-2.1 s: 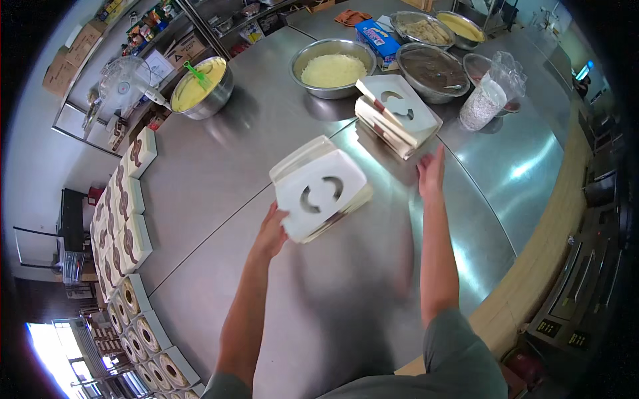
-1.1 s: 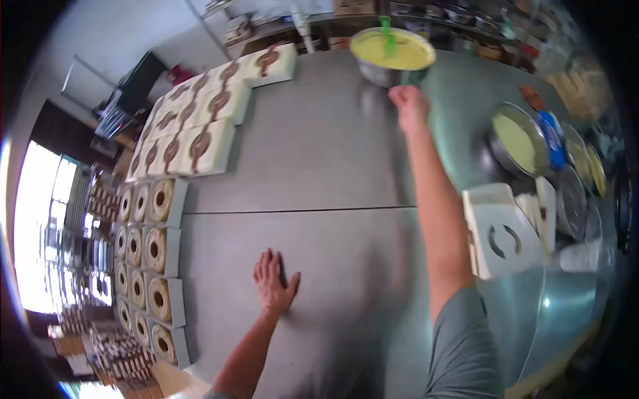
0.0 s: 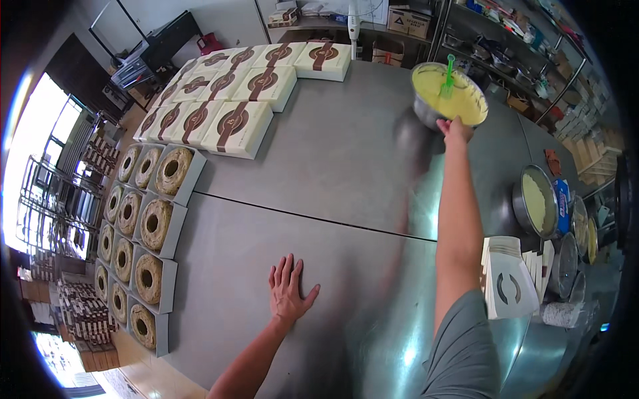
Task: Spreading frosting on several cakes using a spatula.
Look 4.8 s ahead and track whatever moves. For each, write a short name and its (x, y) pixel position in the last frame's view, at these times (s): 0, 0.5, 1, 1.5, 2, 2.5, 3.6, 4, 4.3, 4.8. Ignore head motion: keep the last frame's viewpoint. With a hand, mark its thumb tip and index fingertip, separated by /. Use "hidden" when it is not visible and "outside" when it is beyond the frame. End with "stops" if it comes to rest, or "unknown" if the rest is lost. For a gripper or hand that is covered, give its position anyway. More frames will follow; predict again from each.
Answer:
steel bowl of yellow frosting: (448, 98) (384, 236) (287, 358) (204, 352) (195, 349) stops
green spatula: (448, 77) (448, 77) (448, 77) (448, 77) (214, 323) (221, 336) (219, 336) (214, 333) (206, 341) (162, 352)
left hand: (317, 287)/(301, 262) (300, 272)/(295, 255) (217, 360)/(243, 358) (169, 349)/(185, 343) outside/(171, 396) outside/(177, 397) (132, 315)/(131, 310) (136, 295)/(135, 290) (134, 292)/(133, 289) (127, 296)/(128, 294)
right hand: (448, 118)/(447, 118) (384, 292)/(382, 296) (304, 398)/(306, 397) (225, 391)/(229, 396) (209, 305)/(210, 299) (228, 345)/(230, 345) (222, 350)/(224, 344) (216, 349)/(220, 345) (207, 356)/(212, 349) (166, 372)/(165, 363)

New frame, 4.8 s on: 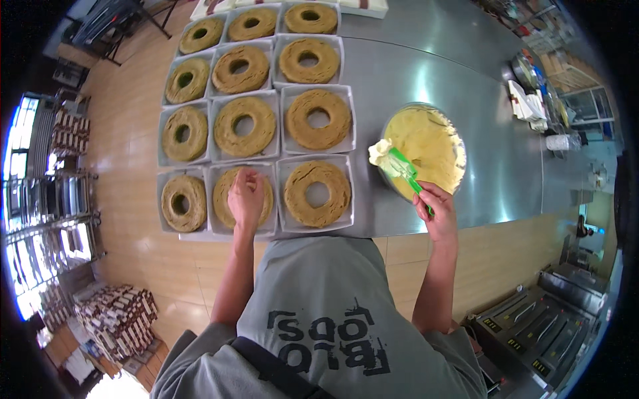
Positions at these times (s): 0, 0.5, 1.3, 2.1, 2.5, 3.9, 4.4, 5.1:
green spatula: (405, 171) (316, 186) (310, 213) (315, 191) (322, 184) (323, 204) (316, 201) (326, 207)
left hand: (257, 179)/(254, 178) (242, 183)/(240, 182) (238, 188)/(236, 185) (265, 160)/(266, 154) (262, 180)/(266, 172) (255, 198)/(257, 186) stops
right hand: (421, 194)/(414, 183) (339, 208)/(329, 195) (336, 220)/(328, 209) (339, 203)/(330, 193) (341, 205)/(332, 194) (341, 224)/(336, 213) (337, 222)/(331, 210) (345, 225)/(339, 214)

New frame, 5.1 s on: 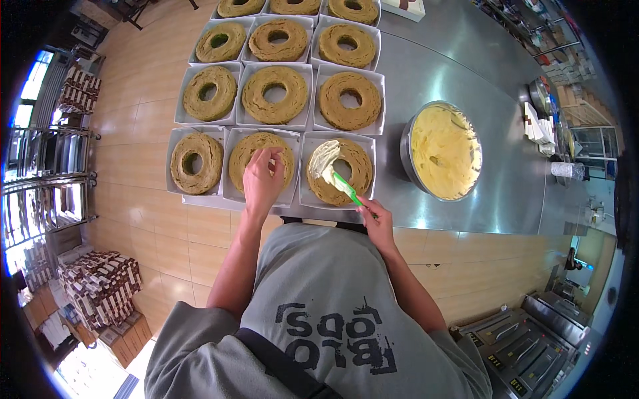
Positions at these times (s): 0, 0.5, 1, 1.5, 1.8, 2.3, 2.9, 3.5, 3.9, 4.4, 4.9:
green spatula: (344, 187) (362, 170) (354, 173) (353, 161) (366, 181) (331, 185) (348, 176) (350, 183) (350, 193) (346, 183) (350, 192)
left hand: (276, 163)/(279, 151) (283, 163)/(286, 153) (280, 166)/(284, 157) (274, 169)/(280, 159) (270, 172)/(274, 160) (268, 173)/(272, 162) (265, 177)/(269, 165) unknown
right hand: (361, 208)/(357, 196) (377, 192)/(369, 177) (370, 199)/(364, 184) (371, 187)/(366, 173) (375, 205)/(373, 191) (348, 206)/(341, 193) (359, 202)/(354, 188) (364, 210)/(359, 196) (364, 217)/(361, 204) (360, 210)/(355, 197) (374, 214)/(368, 201)

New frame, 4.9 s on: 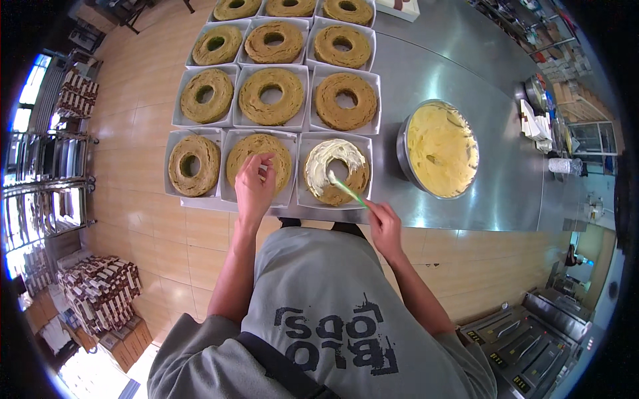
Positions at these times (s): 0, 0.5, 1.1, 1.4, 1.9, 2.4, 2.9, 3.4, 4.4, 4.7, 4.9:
green spatula: (348, 192) (378, 180) (431, 156) (416, 146) (426, 150) (372, 194) (355, 214) (359, 201) (339, 195) (372, 189) (366, 186)
left hand: (270, 169)/(274, 158) (281, 165)/(286, 154) (300, 166)/(306, 156) (317, 161)/(323, 152) (336, 164)/(341, 154) (279, 159)/(284, 147) (270, 195)/(273, 185) (267, 271)/(268, 265) (267, 269)/(268, 266) (273, 279)/(274, 275) (276, 276)/(277, 273)
right hand: (373, 213)/(366, 201) (393, 208)/(389, 194) (441, 181)/(438, 169) (428, 161)/(422, 155) (444, 170)/(436, 160) (390, 212)/(384, 199) (374, 232)/(369, 219) (379, 217)/(372, 206) (370, 200)/(356, 194) (396, 197)/(385, 191) (393, 184)/(380, 181)

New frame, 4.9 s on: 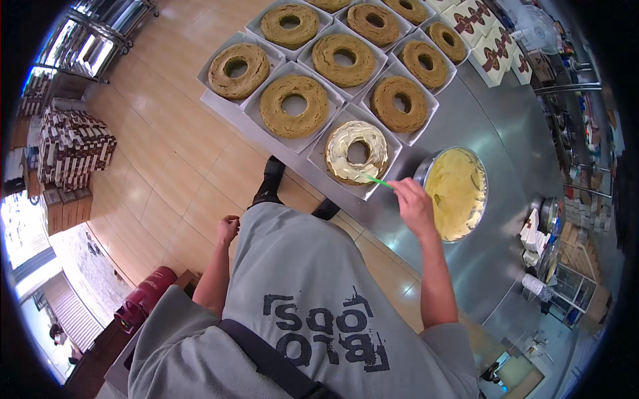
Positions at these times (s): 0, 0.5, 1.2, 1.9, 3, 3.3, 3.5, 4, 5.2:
green spatula: (376, 181) (356, 156) (376, 141) (347, 154) (372, 145) (371, 155) (361, 171) (355, 173) (363, 178)
left hand: (236, 219)/(239, 218) (242, 218)/(244, 217) (232, 207)/(234, 205) (228, 178)/(229, 176) (334, 110)/(344, 103) (314, 113)/(321, 108) (306, 120)/(312, 116) (292, 113)/(299, 110) unknown
right hand: (400, 194)/(391, 184) (380, 142)/(371, 142) (389, 152)/(383, 142) (362, 180)/(358, 166) (359, 178)/(369, 165) (353, 184)/(366, 172) (341, 194)/(356, 181) (336, 192)/(353, 181) (334, 189)/(349, 185)

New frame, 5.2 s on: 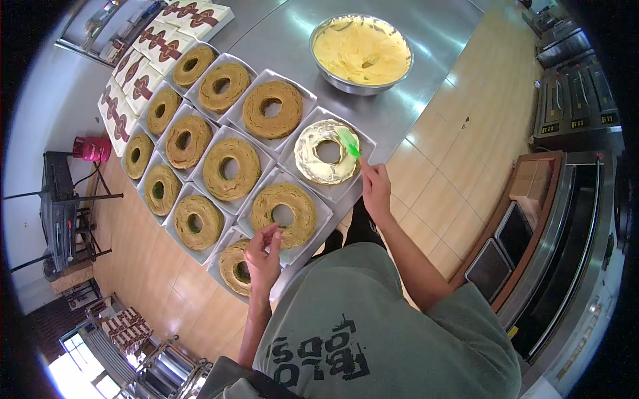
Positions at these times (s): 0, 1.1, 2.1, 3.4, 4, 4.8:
green spatula: (352, 148) (351, 138) (341, 117) (345, 71) (367, 146) (356, 149)
right hand: (364, 177)/(360, 162) (376, 156)/(364, 146) (370, 124)/(358, 117) (364, 66)/(358, 66) (391, 129)/(379, 129) (371, 128)/(359, 137)

